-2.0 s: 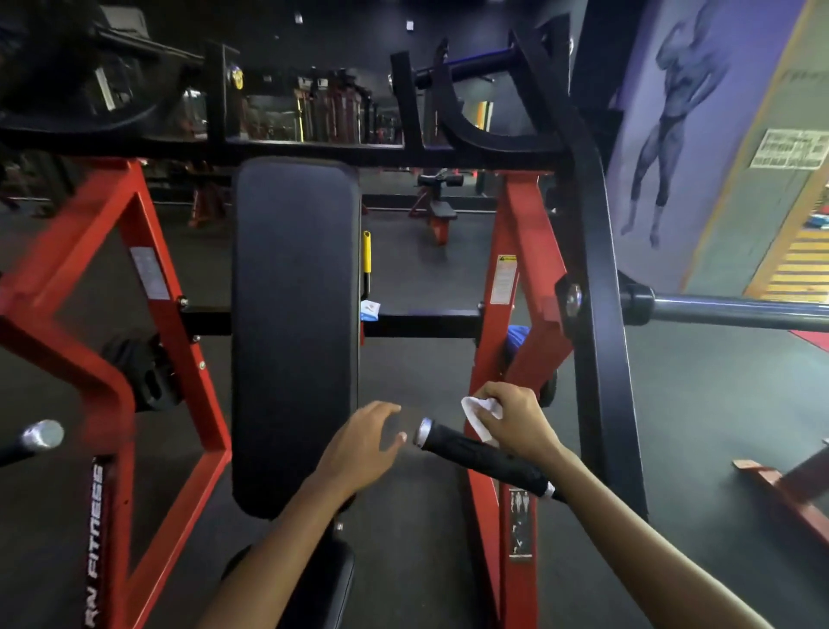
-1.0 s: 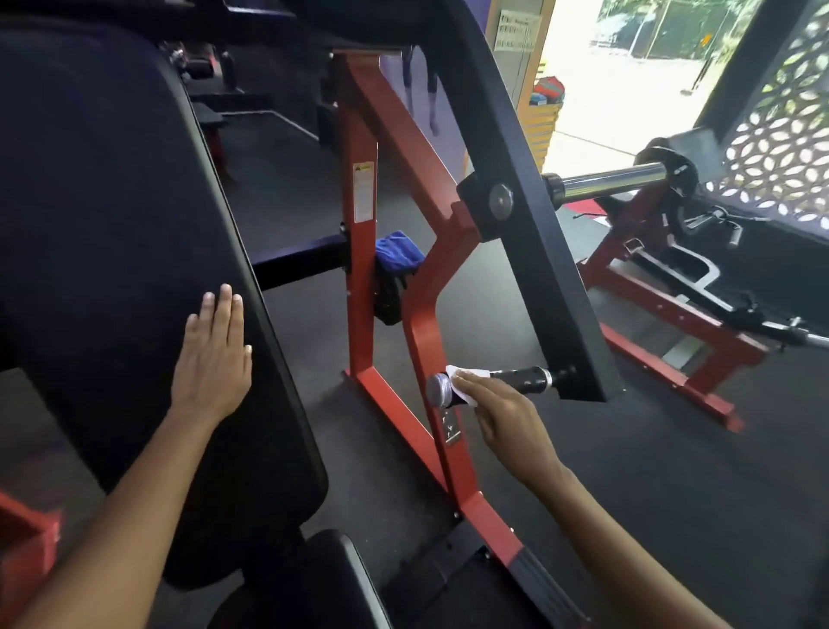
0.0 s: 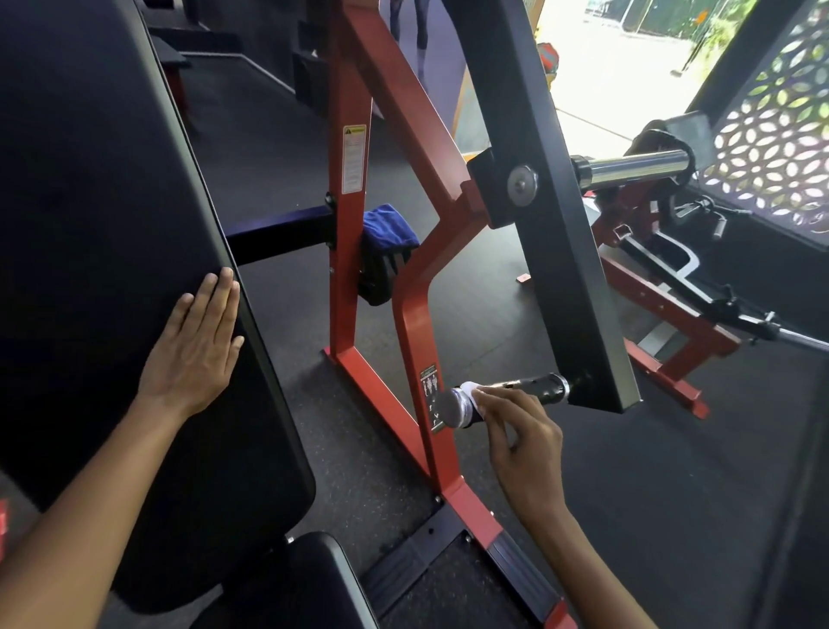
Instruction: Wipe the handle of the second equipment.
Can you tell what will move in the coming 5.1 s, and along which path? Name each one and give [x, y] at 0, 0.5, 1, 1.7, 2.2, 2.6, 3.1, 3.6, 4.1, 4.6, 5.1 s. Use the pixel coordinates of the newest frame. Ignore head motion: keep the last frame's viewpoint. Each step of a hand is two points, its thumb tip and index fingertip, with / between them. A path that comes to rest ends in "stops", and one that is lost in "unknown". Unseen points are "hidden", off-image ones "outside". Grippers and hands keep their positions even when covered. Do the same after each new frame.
white cleaning wipe: [471, 396] [556, 380] [494, 390] hidden hidden hidden [501, 412] [545, 408] [472, 437] [534, 415] [507, 416]
right hand: [488, 411]/[476, 391] [563, 393]/[557, 381] [493, 410]/[486, 389] [521, 383]/[505, 377] [506, 373]/[505, 367] [469, 387]/[456, 383] [509, 412]/[506, 404] [554, 403]/[552, 407] [494, 429]/[500, 426] [562, 406]/[529, 391] [508, 397]/[504, 372]

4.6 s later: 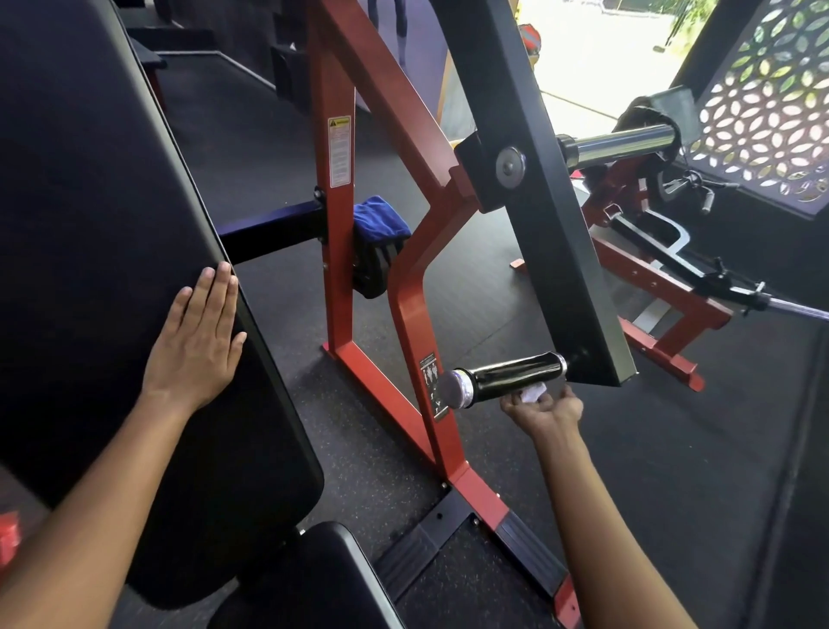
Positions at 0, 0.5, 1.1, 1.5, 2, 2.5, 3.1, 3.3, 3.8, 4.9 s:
white cleaning wipe: [532, 393] [507, 395] [481, 403] [449, 408] [340, 406] [90, 510] hidden hidden hidden hidden
left hand: [241, 332]/[223, 276] [237, 333]/[223, 276] [236, 335]/[222, 276] [235, 336]/[221, 277] [209, 379]/[186, 326] outside unknown
right hand: [560, 382]/[527, 370] [506, 377]/[502, 352] [481, 396]/[485, 374] [451, 405]/[460, 377] [325, 417]/[329, 410] [18, 526]/[85, 551] unknown

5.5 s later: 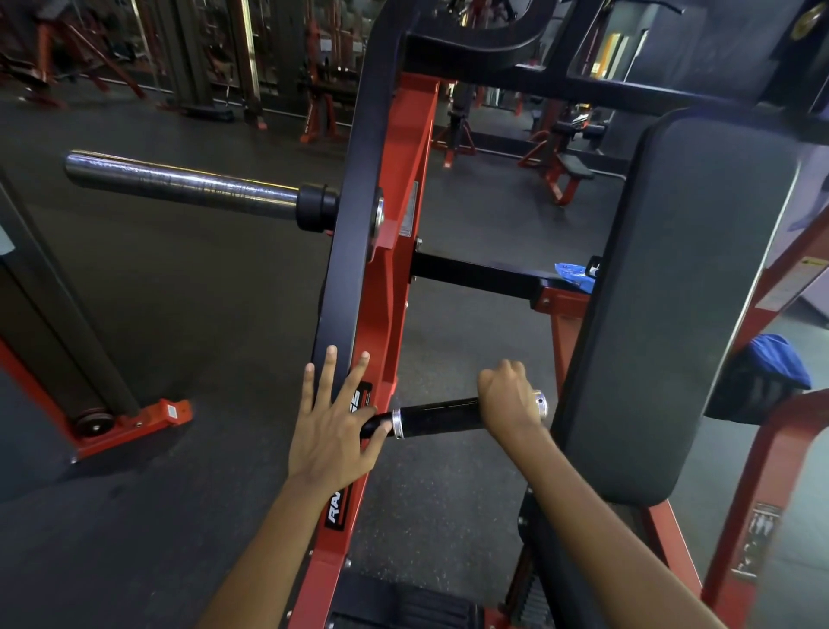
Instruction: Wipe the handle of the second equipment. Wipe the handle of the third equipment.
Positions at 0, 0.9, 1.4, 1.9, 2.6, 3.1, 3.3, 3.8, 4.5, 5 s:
white cleaning wipe: hidden [452, 426] [500, 425] [410, 434] [487, 432] [404, 442] [419, 448] [391, 368] [33, 476] outside
left hand: [386, 422]/[372, 417] [395, 427]/[373, 418] [396, 427]/[372, 417] [396, 427]/[378, 403] [395, 430]/[396, 397] [396, 431]/[396, 396] [395, 431]/[395, 398] [330, 401]/[314, 357] outside unknown
right hand: [482, 391]/[483, 381] [454, 448]/[452, 434] [501, 434]/[498, 430] [411, 443]/[405, 442] [481, 432]/[487, 404] [401, 442]/[400, 420] [416, 450]/[406, 447] [380, 369]/[388, 380] outside/[49, 468] outside

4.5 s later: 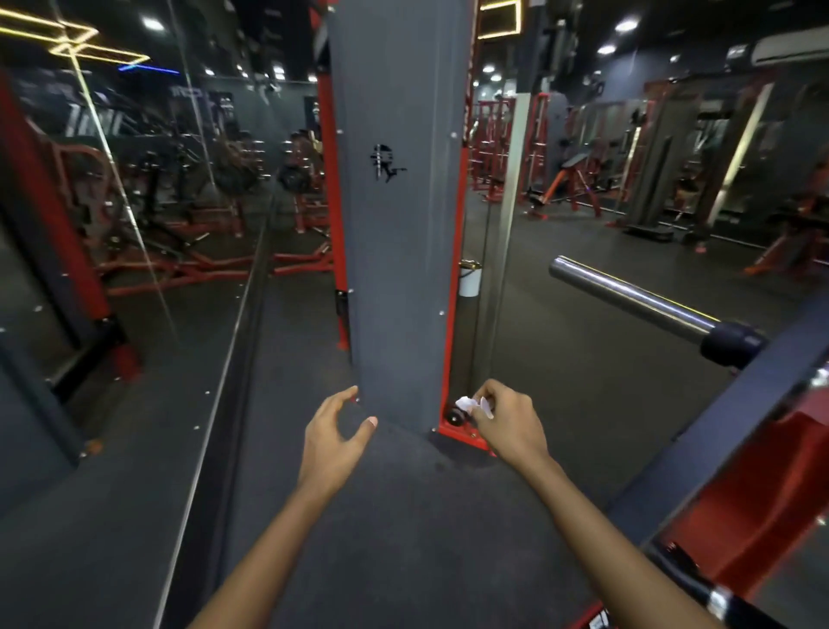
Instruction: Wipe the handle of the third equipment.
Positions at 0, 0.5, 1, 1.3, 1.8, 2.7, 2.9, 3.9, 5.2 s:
white cleaning wipe: [474, 407] [356, 342] [308, 296] [307, 265] [288, 224] [282, 195] [284, 193] [298, 174] [343, 163]
left hand: [373, 419]/[359, 388] [277, 356]/[268, 335] [251, 308]/[243, 295] [257, 271]/[250, 262] [249, 228]/[242, 222] [255, 194]/[250, 189] [261, 194]/[257, 190] [281, 174]/[279, 171] [336, 164]/[334, 162]
right hand: [465, 397]/[480, 408] [342, 341]/[351, 345] [299, 294]/[306, 299] [299, 262]/[306, 265] [282, 223]/[288, 227] [280, 190]/[283, 191] [282, 189]/[285, 190] [297, 170]/[299, 171] [342, 163]/[344, 162]

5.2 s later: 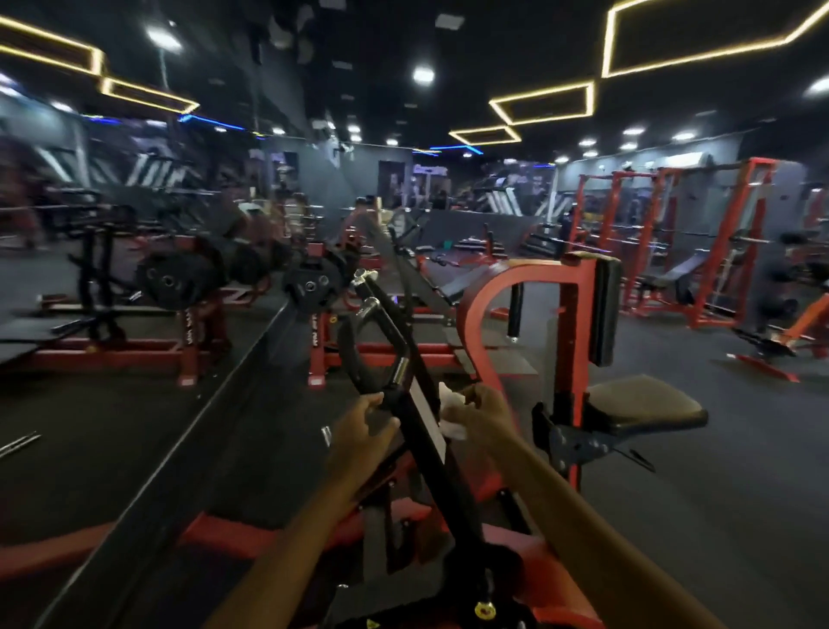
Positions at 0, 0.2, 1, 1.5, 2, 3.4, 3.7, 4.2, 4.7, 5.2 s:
white cleaning wipe: [451, 411] [454, 383] [409, 299] [372, 279] [393, 323] [386, 306] [414, 337] [395, 282] [388, 303] [421, 353]
left hand: [397, 417]/[387, 393] [418, 391]/[409, 371] [418, 360]/[398, 343] [419, 366]/[393, 367] [414, 371]/[386, 372] [414, 374]/[387, 369] stops
right hand: [441, 412]/[454, 405] [454, 382]/[458, 376] [418, 296]/[409, 294] [380, 285]/[371, 282] [397, 330]/[390, 322] [392, 311]/[385, 305] [422, 341]/[405, 342] [400, 279]/[392, 275] [391, 312]/[397, 316] [416, 357]/[422, 358]

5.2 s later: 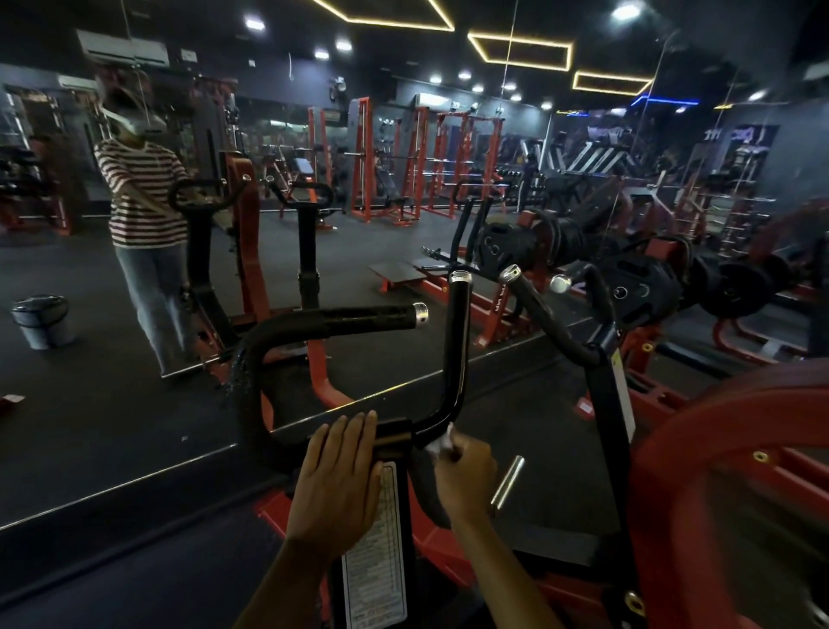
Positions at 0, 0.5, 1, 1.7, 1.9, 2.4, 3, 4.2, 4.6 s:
white cleaning wipe: [448, 441] [490, 299] [474, 334] [445, 421] [462, 291] [446, 293] [412, 422] [412, 426] [490, 315]
right hand: [442, 443]/[430, 451] [499, 293]/[488, 289] [477, 344]/[469, 357] [455, 403]/[442, 413] [471, 309]/[463, 290] [455, 322]/[435, 313] [414, 430]/[401, 419] [412, 442]/[402, 430] [486, 306]/[481, 309]

